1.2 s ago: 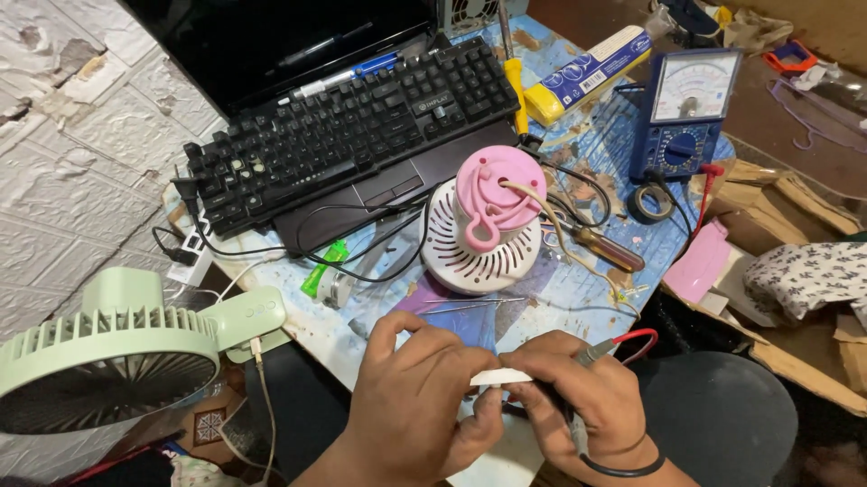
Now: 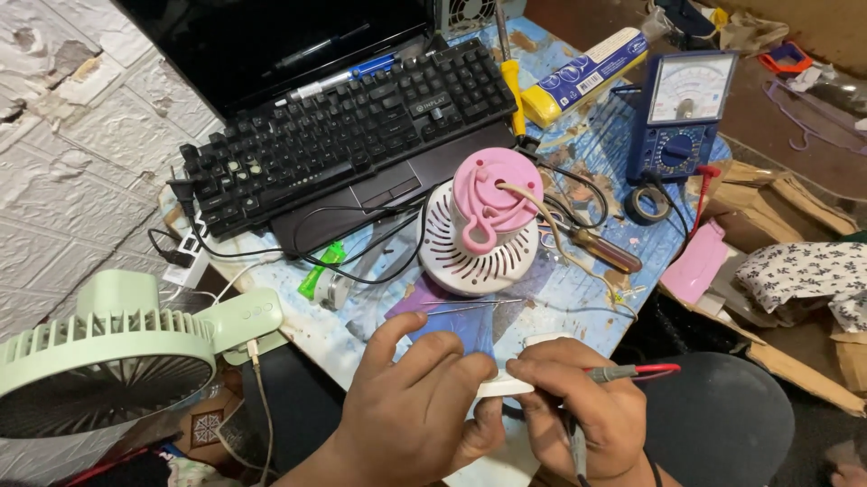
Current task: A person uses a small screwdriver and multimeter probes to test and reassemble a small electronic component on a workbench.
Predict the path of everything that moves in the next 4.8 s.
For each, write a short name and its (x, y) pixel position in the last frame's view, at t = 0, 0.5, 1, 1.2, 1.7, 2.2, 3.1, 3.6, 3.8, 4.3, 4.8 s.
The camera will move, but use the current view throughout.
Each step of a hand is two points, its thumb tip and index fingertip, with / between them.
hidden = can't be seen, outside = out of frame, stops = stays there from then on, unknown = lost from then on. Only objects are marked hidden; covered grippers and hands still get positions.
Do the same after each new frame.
small white plastic disc: (504, 386) (511, 384) (511, 389) (514, 383) (517, 380) (511, 374) (508, 373) (500, 383) (502, 386) (490, 375) (485, 366)
multimeter probe with red lead: (610, 373) (617, 368) (610, 373) (623, 366) (617, 357) (606, 354) (609, 342) (615, 369) (617, 375) (597, 360) (579, 341)
multimeter probe with black lead: (577, 446) (586, 441) (578, 447) (590, 441) (588, 435) (580, 430) (594, 428) (579, 449) (578, 455) (563, 434) (555, 416)
left hand: (498, 401)/(486, 372) (505, 398)/(493, 368) (501, 407)/(490, 378) (507, 393)/(497, 372) (506, 394)/(505, 367) (500, 389)/(500, 361) (479, 378)/(498, 353) (485, 386)/(493, 371) (485, 393)/(496, 374) (467, 375)/(487, 365) (455, 365)/(477, 358)
right hand: (530, 398)/(519, 359) (537, 392)/(523, 355) (530, 398)/(516, 365) (535, 390)/(524, 358) (532, 384)/(521, 357) (526, 388)/(512, 345) (513, 387)/(518, 354) (522, 395)/(520, 368) (518, 400)/(518, 368) (502, 387)/(506, 354) (490, 379)/(496, 350)

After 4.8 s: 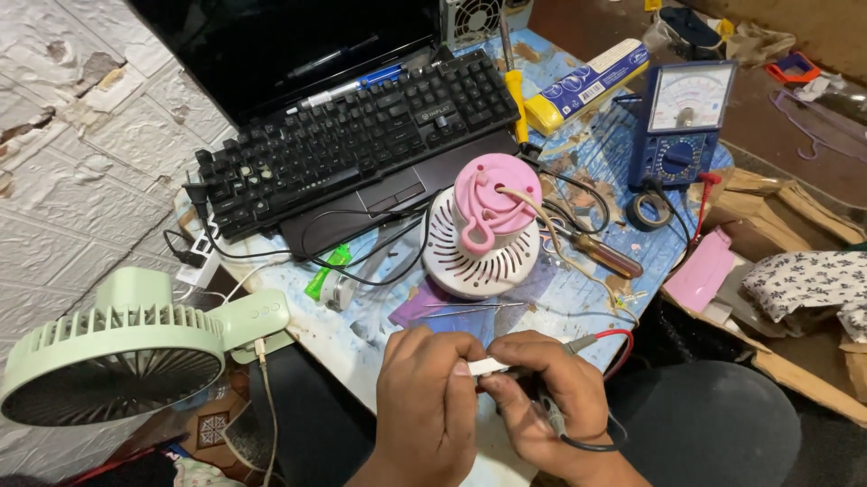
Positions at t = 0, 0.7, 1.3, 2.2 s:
multimeter probe with red lead: (580, 344) (591, 342) (589, 343) (602, 354)
multimeter probe with black lead: (555, 417) (574, 420) (567, 419) (571, 428)
left hand: (457, 364)/(479, 359) (489, 388)/(490, 370) (466, 377)/(482, 369) (485, 396)/(488, 363)
right hand: (491, 380)/(498, 352) (505, 393)/(509, 360) (497, 391)/(503, 361) (506, 390)/(510, 358)

